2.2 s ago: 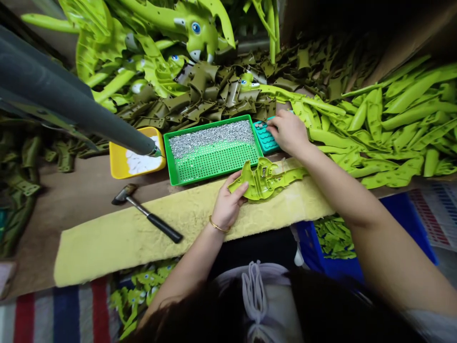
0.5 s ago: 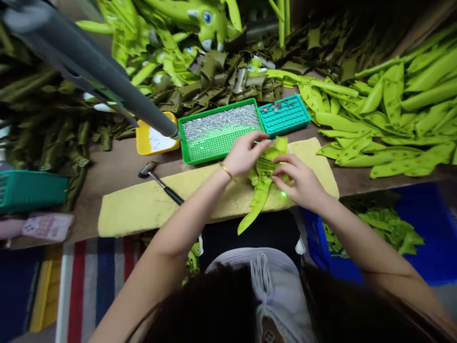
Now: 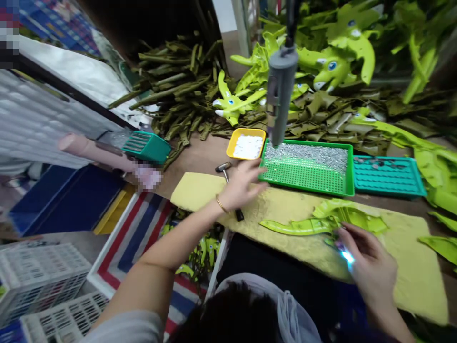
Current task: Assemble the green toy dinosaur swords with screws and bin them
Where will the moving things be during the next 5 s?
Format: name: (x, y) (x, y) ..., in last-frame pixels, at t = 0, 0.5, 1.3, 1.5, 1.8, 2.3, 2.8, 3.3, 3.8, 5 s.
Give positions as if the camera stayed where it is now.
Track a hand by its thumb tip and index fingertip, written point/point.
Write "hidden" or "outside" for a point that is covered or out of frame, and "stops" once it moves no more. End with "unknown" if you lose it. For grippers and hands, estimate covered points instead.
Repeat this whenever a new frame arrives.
small LED light module: (346, 254) (339, 250) (339, 234) (344, 235) (343, 235) hidden hidden hidden hidden (320, 218)
long olive openwork blade: hidden hidden (267, 215) (272, 216) (276, 206) (277, 197) (280, 192) (280, 194) (283, 199) (281, 202)
left hand: (264, 182)/(264, 168) (182, 163)/(179, 165) (298, 231)/(298, 208) (302, 227)/(301, 206) (312, 223)/(314, 207) (310, 220)/(316, 205) (307, 218)/(317, 206) (279, 197)/(274, 201) (292, 208)/(288, 205) (319, 218)/(317, 221)
right hand: (336, 230)/(340, 227) (334, 229)/(344, 225) (348, 231)/(347, 227) (355, 234)/(360, 228) (357, 236)/(358, 231) (332, 220)/(328, 209) (330, 221)/(327, 211) (337, 223)/(332, 210) (335, 225)/(331, 213) (325, 225)/(321, 219)

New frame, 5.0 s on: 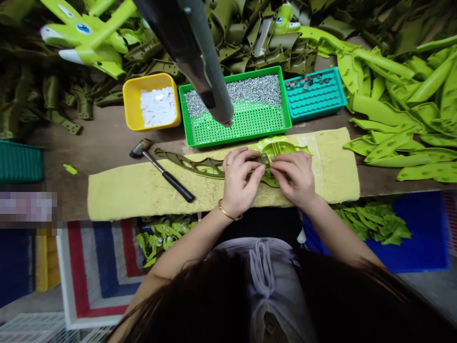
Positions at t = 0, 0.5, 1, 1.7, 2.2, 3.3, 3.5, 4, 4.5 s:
small LED light module: (266, 166) (266, 173) (271, 173) hidden hidden hidden hidden hidden hidden
long olive openwork blade: (213, 168) (211, 167) (211, 168) (211, 167) (210, 168) (203, 167) stops
left hand: (263, 167)/(263, 171) (263, 178)/(261, 165) (263, 185)/(268, 175) (272, 174)/(267, 177) (276, 172)/(268, 177) (273, 174)/(266, 178) (265, 172)/(259, 178) (260, 171)/(255, 178) (256, 169)/(255, 177)
right hand: (271, 171)/(267, 166) (274, 176)/(270, 174) (273, 179)/(273, 170) (279, 186)/(277, 182) (280, 186)/(275, 179) (278, 187)/(274, 182) (270, 183)/(270, 183) (270, 149)/(272, 146) (300, 35)/(301, 25)

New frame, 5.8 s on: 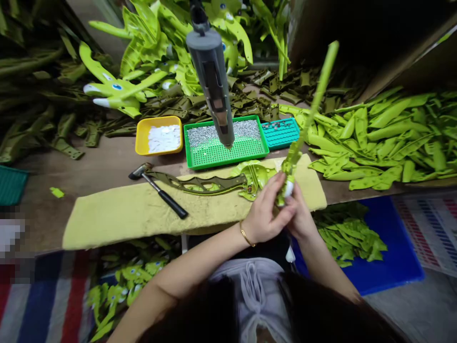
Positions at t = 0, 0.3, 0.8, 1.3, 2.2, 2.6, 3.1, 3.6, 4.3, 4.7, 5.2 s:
lime green dinosaur head shell, lower half: (256, 177) (256, 177) (256, 177) (256, 177) (249, 193) (271, 188) hidden hidden (269, 187) hidden hidden
long olive openwork blade: (200, 184) (200, 184) (200, 184) (200, 184) (181, 177) (177, 181) (170, 187) (166, 189) (189, 191) (189, 181) (186, 190)
lime green dinosaur head shell with blue eye, upper half: (287, 179) (314, 172) (245, 179) (253, 174) (251, 177) (257, 175) (262, 163) (281, 162) (260, 176) (259, 168) (264, 177)
long olive openwork blade: hidden hidden hidden hidden hidden hidden hidden hidden hidden (352, 115) (362, 130)
left hand: (296, 210)/(292, 177) (260, 217)/(254, 187) (220, 185)/(216, 170) (212, 203)/(208, 201) (204, 179)/(204, 184) (203, 187)/(189, 175) (215, 182)/(216, 170) (217, 180)/(225, 168) (269, 182)/(263, 158) (269, 180)/(265, 155) (272, 185)/(263, 169)
right hand: (283, 194)/(282, 175) (296, 191)/(310, 160) (261, 191)/(251, 157) (263, 187)/(255, 163) (260, 189)/(258, 164) (270, 161)/(272, 176) (264, 169)/(260, 156) (221, 181)/(223, 174) (345, 87)/(341, 92) (300, 145)/(294, 143) (288, 163)/(283, 162)

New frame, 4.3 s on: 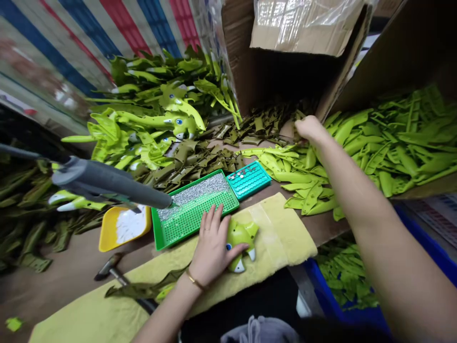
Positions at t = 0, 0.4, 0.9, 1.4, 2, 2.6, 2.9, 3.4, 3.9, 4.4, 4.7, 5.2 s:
long olive openwork blade: (159, 287) (156, 282) (144, 300) (128, 308) (126, 306) (102, 299) (87, 304) (79, 335) (105, 313) (118, 302) (127, 295) (138, 283)
lime green dinosaur head shell with blue eye, upper half: (237, 238) (231, 234) (237, 243) (229, 241) (230, 240) (212, 247) (208, 236) (217, 228) (221, 238) (214, 253) (209, 264) (202, 269)
long olive openwork blade: hidden (299, 163) (311, 180) (302, 185) (302, 190) (270, 176) (261, 162) (256, 153) (282, 159) (277, 151) (264, 172) (261, 199)
short olive grip cover: hidden hidden hidden hidden hidden hidden (247, 142) (240, 217) (246, 226) (244, 224) (236, 217) (230, 238)
left hand: (247, 242)/(234, 217) (242, 247)/(232, 219) (246, 254)/(233, 236) (237, 253)/(225, 234) (236, 251)/(226, 231) (220, 256)/(222, 237) (218, 244)/(219, 226) (233, 232)/(230, 215) (235, 251)/(231, 224) (246, 248)/(236, 232) (250, 223)/(239, 227) (243, 236)/(238, 239)
right hand: (293, 125)/(293, 128) (261, 204)/(258, 198) (254, 226)/(251, 223) (247, 223)/(244, 221) (247, 225)/(244, 219) (233, 156)/(232, 146) (257, 137)/(254, 136) (236, 224)/(237, 207) (230, 243)/(234, 218) (219, 242)/(222, 240) (278, 180)/(282, 176) (316, 198)/(327, 188)

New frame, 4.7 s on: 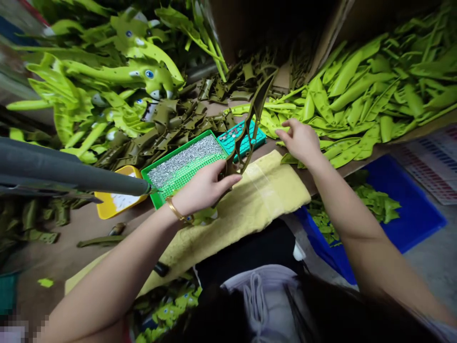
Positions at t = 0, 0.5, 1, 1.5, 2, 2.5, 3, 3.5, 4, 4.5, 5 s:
long olive openwork blade: (114, 239) (125, 237) (131, 257) (133, 252) (146, 245) (141, 243) (132, 243) (137, 238) (141, 237) (142, 236) (146, 237)
lime green dinosaur head shell with blue eye, upper half: (204, 215) (199, 222) (210, 229) (208, 227) (204, 208) (210, 218) (200, 222) (202, 224) (202, 224) (204, 226) (201, 215)
long olive openwork blade: (253, 119) (256, 152) (263, 141) (264, 145) (271, 124) (276, 136) (268, 151) (262, 160) (268, 154) (268, 158) (273, 148)
short olive grip cover: (227, 171) (224, 194) (239, 184) (239, 187) hidden hidden hidden hidden hidden hidden hidden
lime green leaf-shaped cover, lower half: hidden (318, 142) (263, 166) (259, 166) (261, 153) (260, 164) (254, 174) (254, 174) hidden hidden hidden
lime green leaf-shaped cover, upper half: hidden hidden hidden hidden hidden (317, 96) (307, 98) (292, 113) (253, 182) (251, 186) (259, 175)
left hand: (243, 176)/(232, 182) (237, 190)/(233, 196) (247, 184)/(240, 166) (247, 181)/(246, 161) (249, 183)/(242, 157) (256, 187)/(250, 179) (252, 193)/(246, 188) (253, 192)/(249, 191) (255, 194)/(246, 197) (256, 198)/(248, 196) (258, 198)/(249, 190)
right hand: (271, 134)/(275, 132) (311, 147)/(323, 136) (269, 158)/(252, 159) (264, 162)/(252, 158) (253, 176)/(253, 167) (320, 107)/(325, 96) (317, 98)/(322, 89) (286, 119)/(300, 94) (254, 191)/(248, 173) (254, 196)/(246, 186) (252, 190)/(249, 183)

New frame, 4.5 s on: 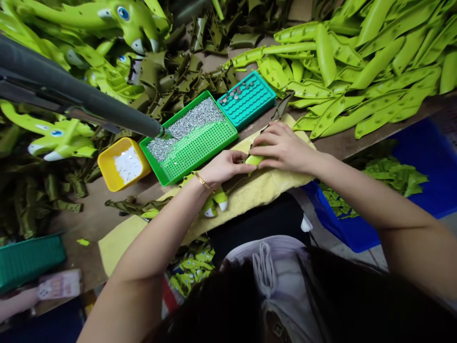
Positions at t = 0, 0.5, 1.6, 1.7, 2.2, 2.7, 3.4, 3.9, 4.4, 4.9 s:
long olive openwork blade: (146, 206) (149, 207) (133, 206) (132, 208) (140, 206) (96, 219) (86, 222) stops
lime green dinosaur head shell with blue eye, upper half: (206, 197) (201, 186) (209, 197) (212, 198) (192, 194) (171, 206) (163, 207) stops
long olive openwork blade: (277, 114) (286, 95) (297, 93) (298, 82) (253, 154) (208, 171) (196, 153) stops
short olive grip cover: hidden hidden hidden hidden (239, 177) (209, 187) (200, 188) stops
lime green leaf-shaped cover, upper half: (256, 156) (265, 141) (264, 131) (261, 132) (258, 162) (232, 175) (228, 171) stops
grey electric screwdriver: (71, 95) (71, 95) (71, 95) (71, 95) (71, 95) (85, 74) (175, 63) (233, 132) (233, 123) (197, 54)
left hand: (261, 169)/(253, 167) (264, 169)/(253, 160) (262, 152)/(248, 158) (261, 155)/(246, 162) (248, 182)/(240, 165) (216, 195)/(217, 181) (207, 193)/(208, 181) stops
right hand: (259, 167)/(250, 156) (257, 158)/(253, 152) (242, 164)/(251, 174) (238, 164)/(249, 175) (240, 118)/(243, 141) (55, 123)/(71, 98) (138, 90)/(154, 86) (214, 147)/(210, 125) (194, 148)/(196, 123) (161, 84)/(176, 70)

